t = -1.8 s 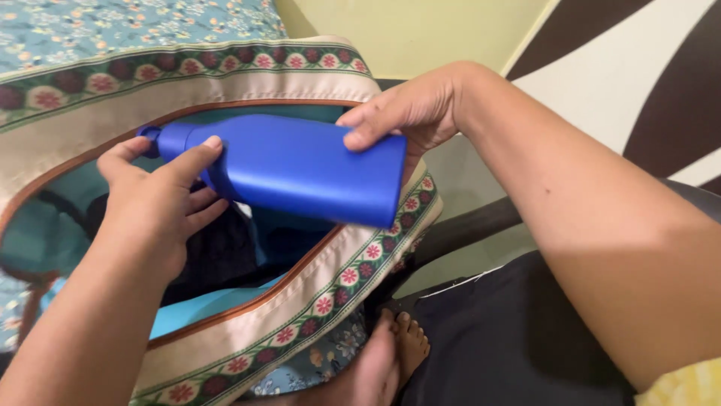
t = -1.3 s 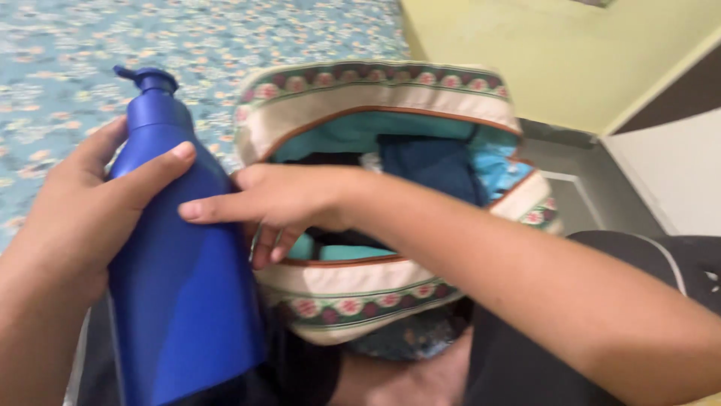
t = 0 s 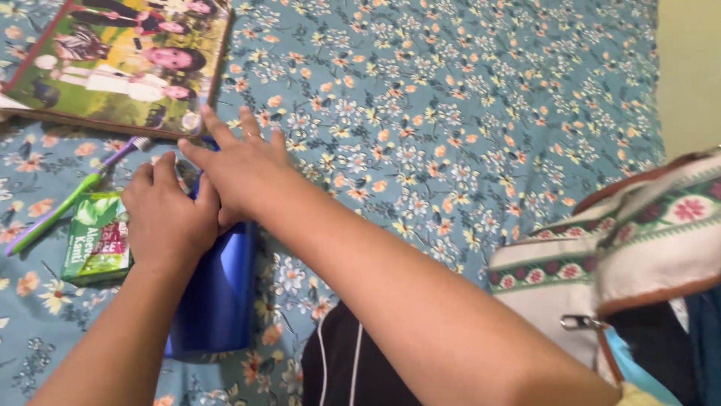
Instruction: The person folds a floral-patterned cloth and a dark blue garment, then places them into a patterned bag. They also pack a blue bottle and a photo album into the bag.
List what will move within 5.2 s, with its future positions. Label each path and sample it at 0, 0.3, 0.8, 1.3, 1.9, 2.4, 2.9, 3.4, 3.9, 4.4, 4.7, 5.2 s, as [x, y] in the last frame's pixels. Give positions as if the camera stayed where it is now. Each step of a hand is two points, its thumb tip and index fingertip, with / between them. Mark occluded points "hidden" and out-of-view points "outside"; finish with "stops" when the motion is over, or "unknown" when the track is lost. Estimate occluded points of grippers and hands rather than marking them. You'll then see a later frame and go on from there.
photo album with children on the cover: [124, 59] [124, 59] [107, 44] [125, 49] [174, 70] [249, 84] [293, 78] [330, 103] [457, 154] [538, 129] outside outside
left hand: [211, 179]/[167, 155] [223, 179]/[184, 152] [220, 179]/[185, 151] [223, 181]/[184, 157] [213, 178]/[179, 171] [231, 170]/[236, 147] [229, 165]/[257, 127] [280, 160]/[299, 129] [375, 180]/[371, 161] outside [530, 60]/[456, 86] [665, 326]/[597, 288]
right hand: [230, 227]/[183, 141] [214, 248]/[194, 135] [221, 203]/[216, 158] [189, 129]/[205, 145] [256, 123]/[248, 128] [283, 147]/[274, 154] [300, 146]/[291, 148] [318, 166]/[309, 166] [406, 154]/[367, 148] [582, 152]/[544, 146] outside outside

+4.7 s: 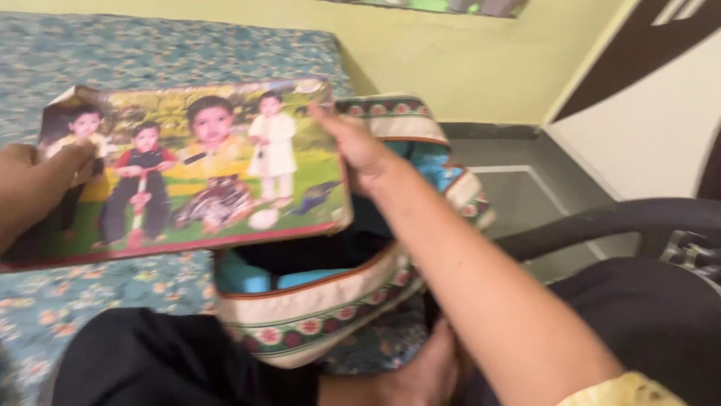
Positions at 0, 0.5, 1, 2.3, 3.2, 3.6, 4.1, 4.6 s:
photo album with children on the cover: [186, 169] [408, 222] [326, 216] [313, 223] [321, 227] [320, 223] [323, 230] [331, 232]
left hand: [89, 148]/[81, 183] [329, 208]/[300, 214] [248, 214]/[219, 223] [256, 227]/[220, 224] [277, 313]/[257, 236] [288, 297]/[242, 222] [299, 285]/[292, 203] [313, 292]/[300, 201]
right hand: [312, 105]/[290, 119] [475, 184]/[471, 197] [409, 176]/[403, 176] [377, 195]/[386, 181] [383, 196]/[412, 192] [384, 195]/[409, 186] [356, 251]/[357, 178] [358, 258]/[358, 182]

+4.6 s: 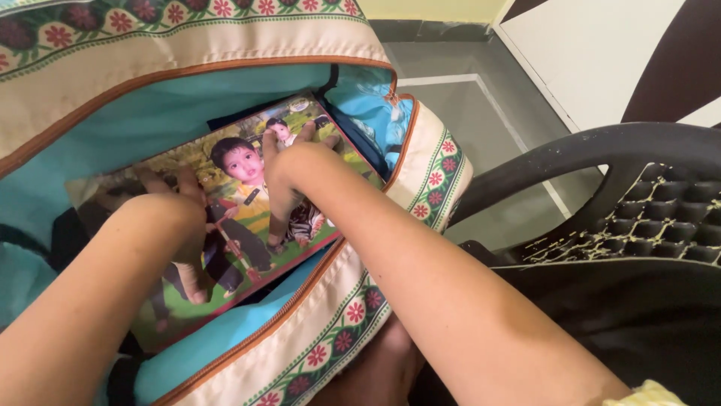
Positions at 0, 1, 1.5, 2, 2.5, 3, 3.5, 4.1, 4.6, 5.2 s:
photo album with children on the cover: [223, 212] [203, 214] [195, 207] [200, 206] [227, 188] [222, 184] [215, 178] stops
cream bag with floral trim: [214, 209] [214, 209] [201, 216] [192, 221] [173, 223] [164, 224] [180, 196] stops
left hand: [205, 301]/[180, 158] [178, 301]/[170, 159] [209, 295]/[235, 153] [247, 191]/[211, 161] [190, 300]/[210, 198] [189, 295]/[212, 201] [34, 261]/[21, 200] outside outside outside
right hand: [273, 247]/[274, 125] [334, 252]/[323, 199] [406, 298]/[339, 246] [395, 248]/[372, 230] [286, 388]/[207, 311] [247, 389]/[255, 337] outside outside outside outside

